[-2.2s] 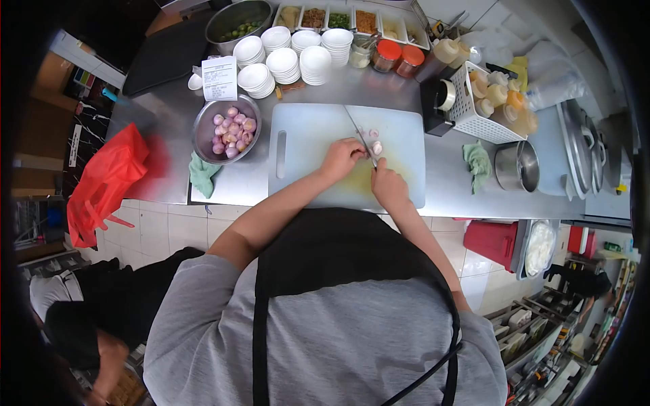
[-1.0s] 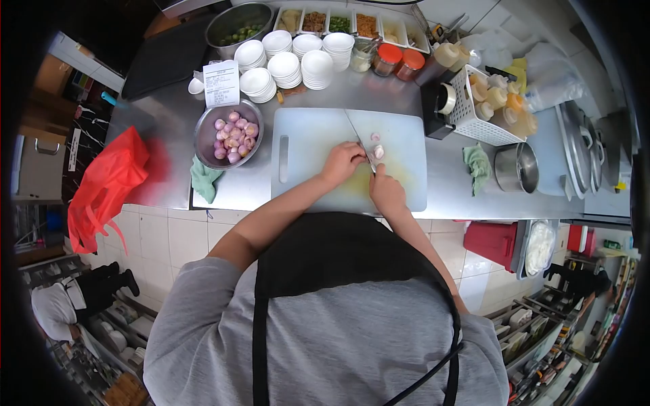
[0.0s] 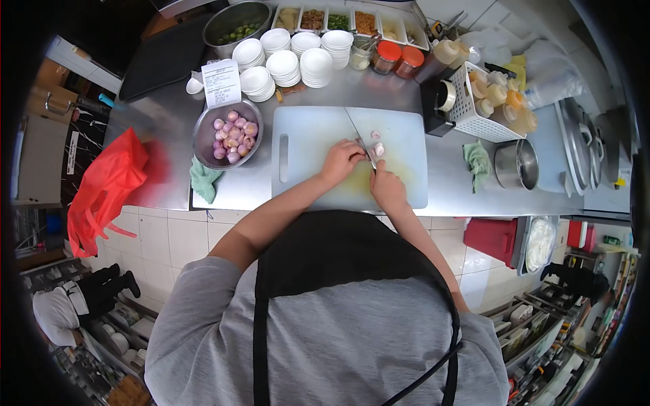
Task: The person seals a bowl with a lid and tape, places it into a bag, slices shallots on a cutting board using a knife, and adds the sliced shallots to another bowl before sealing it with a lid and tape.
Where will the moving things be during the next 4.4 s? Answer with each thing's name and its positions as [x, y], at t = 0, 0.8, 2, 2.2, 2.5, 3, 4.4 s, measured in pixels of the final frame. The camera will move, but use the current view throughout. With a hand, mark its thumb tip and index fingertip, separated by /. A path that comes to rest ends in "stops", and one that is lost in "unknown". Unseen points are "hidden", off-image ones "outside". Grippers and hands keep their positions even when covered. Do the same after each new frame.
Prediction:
black-handled kitchen knife: [364, 144] [364, 143] [374, 145] [382, 142] [398, 145] stops
green cleaning cloth: [204, 180] [204, 180] [204, 180] [204, 180] [204, 180] [204, 180] [157, 185]
peeled purple shallot: [365, 154] [365, 155] [370, 154] [370, 154] [370, 154] [384, 150] [372, 150]
left hand: [362, 157]/[361, 156] [361, 158]/[361, 156] [355, 160]/[353, 159] [348, 166]/[344, 165] [354, 160]/[363, 147] [369, 162]/[389, 140] [135, 170]/[134, 172]
right hand: [372, 171]/[382, 168] [372, 173]/[382, 171] [387, 174]/[397, 170] [400, 176]/[409, 170] [411, 170]/[407, 176] [415, 166]/[408, 172] [274, 190]/[268, 169]

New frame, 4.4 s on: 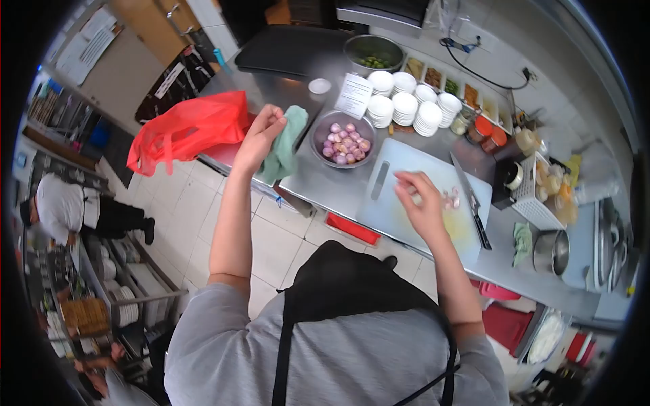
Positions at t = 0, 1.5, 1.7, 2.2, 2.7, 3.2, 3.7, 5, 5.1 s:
white plastic cutting board: [427, 201] [431, 203] [431, 206] [434, 205] [440, 169] [420, 147] [430, 150] [434, 180] [435, 190]
green cleaning cloth: [284, 144] [484, 227] [485, 231] [541, 269] [515, 254] [427, 210] [431, 220] [441, 242] [441, 242]
left hand: [279, 119]/[277, 120] [382, 177]/[381, 183] [377, 185]/[382, 189] [380, 180]/[385, 192] [351, 145]/[364, 158] [323, 137]/[338, 149] [339, 141]/[352, 153] [356, 157]/[365, 169] [365, 165]/[374, 176]
right hand: [397, 192]/[400, 174] [491, 222]/[492, 219] [493, 226]/[493, 222] [561, 260]/[552, 256] [529, 234]/[518, 231] [442, 242]/[451, 238] [466, 194]/[465, 186] [516, 238]/[507, 228] [531, 241]/[515, 230]

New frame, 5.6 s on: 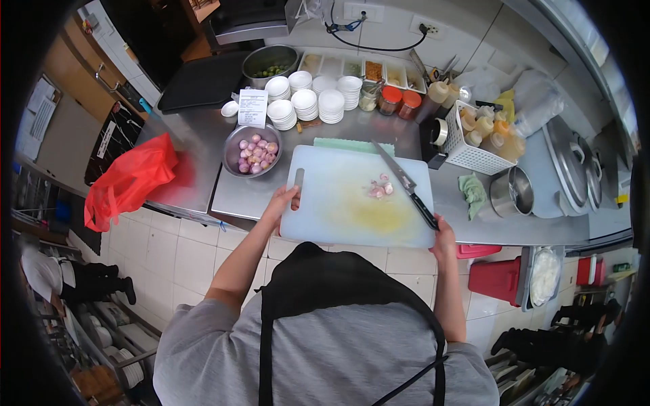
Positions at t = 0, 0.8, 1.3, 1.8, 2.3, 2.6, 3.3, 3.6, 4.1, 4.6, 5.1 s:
black-handled kitchen knife: [407, 185] [383, 161] [347, 185] [367, 176] [361, 170] [361, 168] [359, 169] [360, 168] [360, 172] [360, 171] [363, 177]
white plastic cutting board: [360, 197] [343, 184] stops
peeled purple shallot: hidden hidden [271, 145] [356, 175] [357, 176] [357, 174] [355, 175] [356, 174] [356, 178] stops
left hand: [296, 185]/[298, 191] [271, 162]/[263, 163] [272, 144]/[270, 141] [355, 178]/[356, 171] [358, 177]/[358, 173] [358, 178]/[357, 174] [358, 178]/[355, 174] [358, 178]/[355, 173] [358, 184]/[356, 175] stops
right hand: [441, 216]/[431, 214] [392, 190]/[395, 175] [359, 206]/[361, 199] [383, 200]/[384, 193] [371, 193]/[380, 192] [372, 191]/[378, 190] [367, 191]/[376, 189] [367, 190]/[376, 188] [369, 194]/[378, 193] [370, 197]/[378, 194] [375, 199]/[380, 198]

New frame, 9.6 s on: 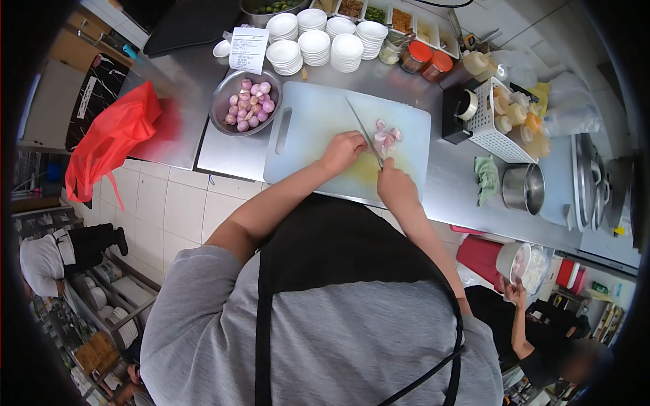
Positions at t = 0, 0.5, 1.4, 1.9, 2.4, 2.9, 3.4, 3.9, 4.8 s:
black-handled kitchen knife: [370, 139] [367, 140] [344, 147] [374, 143] [373, 140] stops
peeled purple shallot: hidden hidden hidden [265, 78] [360, 147] [369, 148] stops
left hand: [362, 147]/[363, 146] [362, 147]/[362, 146] [279, 105]/[277, 100] [275, 86]/[269, 81] [361, 147]/[361, 143] [370, 150]/[370, 149] [369, 147]/[368, 146] [369, 148]/[368, 146] [368, 151]/[366, 141]
right hand: [379, 170]/[387, 168] [380, 173]/[386, 171] [359, 176]/[368, 172] [389, 175]/[394, 168] [381, 178]/[390, 174] [380, 171]/[390, 170] stops

